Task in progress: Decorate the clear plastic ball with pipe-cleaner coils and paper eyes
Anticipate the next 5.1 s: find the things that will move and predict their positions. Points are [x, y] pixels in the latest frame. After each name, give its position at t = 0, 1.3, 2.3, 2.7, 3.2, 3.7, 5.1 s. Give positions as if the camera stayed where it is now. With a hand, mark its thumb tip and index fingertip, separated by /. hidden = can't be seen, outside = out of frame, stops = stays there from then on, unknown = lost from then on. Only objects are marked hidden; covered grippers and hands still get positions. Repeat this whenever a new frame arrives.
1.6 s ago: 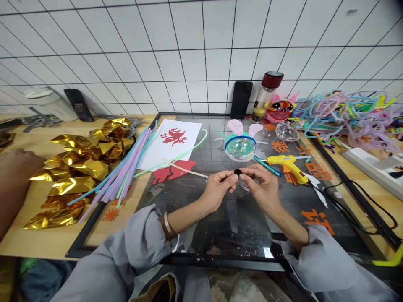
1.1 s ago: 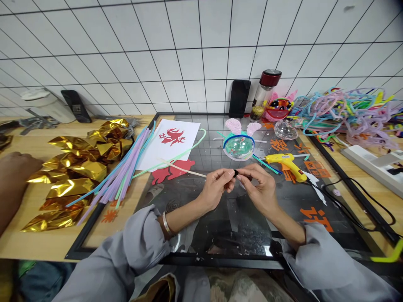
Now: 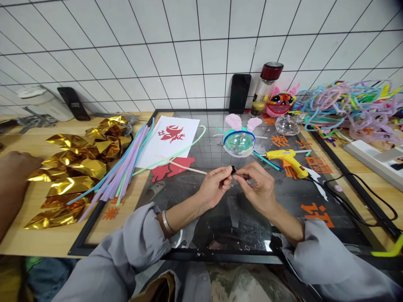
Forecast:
yellow hot glue gun: [286, 159] [284, 156] [293, 142] [268, 154] stops
right hand: [237, 175]/[236, 177] [281, 161]/[291, 164] [282, 150]/[292, 155] [264, 160]/[277, 165] [264, 161]/[276, 168] [263, 162]/[276, 169] [264, 162]/[278, 171]

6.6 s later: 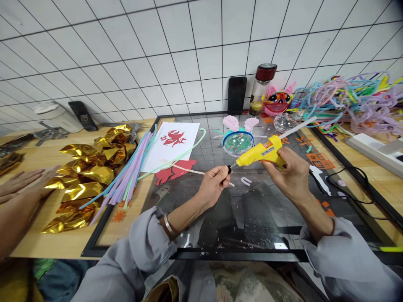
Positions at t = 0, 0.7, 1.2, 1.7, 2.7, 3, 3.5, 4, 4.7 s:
yellow hot glue gun: [263, 152] [263, 152] [264, 152] [264, 152] [264, 151] [264, 151] [264, 151] [275, 149] [286, 148]

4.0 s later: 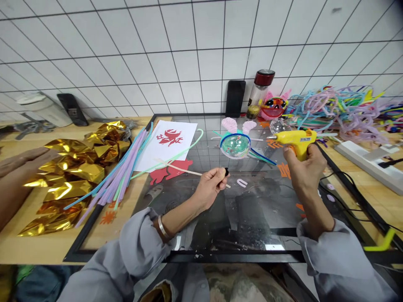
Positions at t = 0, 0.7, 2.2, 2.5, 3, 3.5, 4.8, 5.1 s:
small black pipe-cleaner coil: [226, 172] [230, 175] [233, 178] stops
yellow hot glue gun: [271, 153] [281, 151] [281, 155] stops
left hand: [227, 169]/[226, 178] [231, 172]/[229, 180] [233, 176]/[230, 184] [233, 175]/[230, 184] [233, 174]/[230, 182] [234, 174]/[232, 182] [230, 172]/[228, 183] [231, 172]/[228, 183]

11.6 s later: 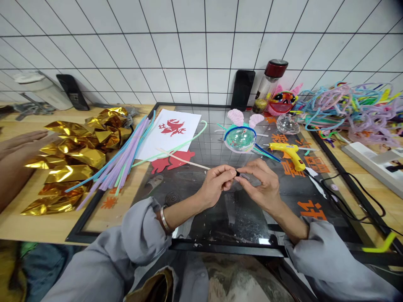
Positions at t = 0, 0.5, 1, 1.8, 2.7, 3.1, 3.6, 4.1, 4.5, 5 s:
small black pipe-cleaner coil: [237, 174] [237, 174] [237, 174] [237, 174] [235, 174] [238, 174] [237, 173] [233, 170] [233, 170] [231, 168]
left hand: [238, 172]/[234, 177] [238, 173]/[234, 177] [237, 174]/[233, 177] [237, 175]/[233, 178] [235, 169]/[233, 177] [239, 172]/[234, 178] [238, 171]/[233, 177] [235, 168]/[228, 176] [236, 168]/[229, 175] [233, 165]/[229, 170]
right hand: [237, 177]/[237, 173] [237, 177]/[236, 173] [237, 178]/[236, 174] [237, 178]/[236, 172] [237, 177]/[236, 174] [238, 177]/[236, 174] [237, 177]/[236, 172] [246, 173]/[237, 168] [240, 177]/[232, 169] [236, 179]/[230, 164]

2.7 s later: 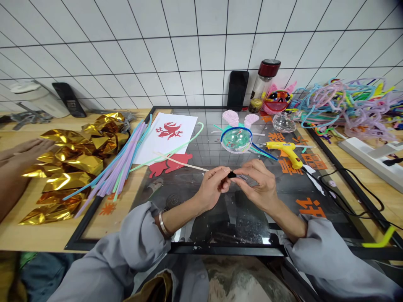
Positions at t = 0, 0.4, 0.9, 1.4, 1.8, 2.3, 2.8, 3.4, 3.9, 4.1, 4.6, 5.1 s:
left hand: [232, 169]/[230, 178] [236, 173]/[232, 179] [235, 171]/[230, 177] [232, 169]/[226, 177] [232, 169]/[226, 176] [230, 166]/[226, 171] [231, 167]/[227, 172] [235, 170]/[231, 176] stops
right hand: [233, 178]/[233, 175] [235, 177]/[233, 175] [234, 178]/[233, 172] [243, 173]/[234, 169] [237, 178]/[229, 170] [233, 180]/[226, 165] [238, 176]/[228, 164] [236, 177]/[230, 169] stops

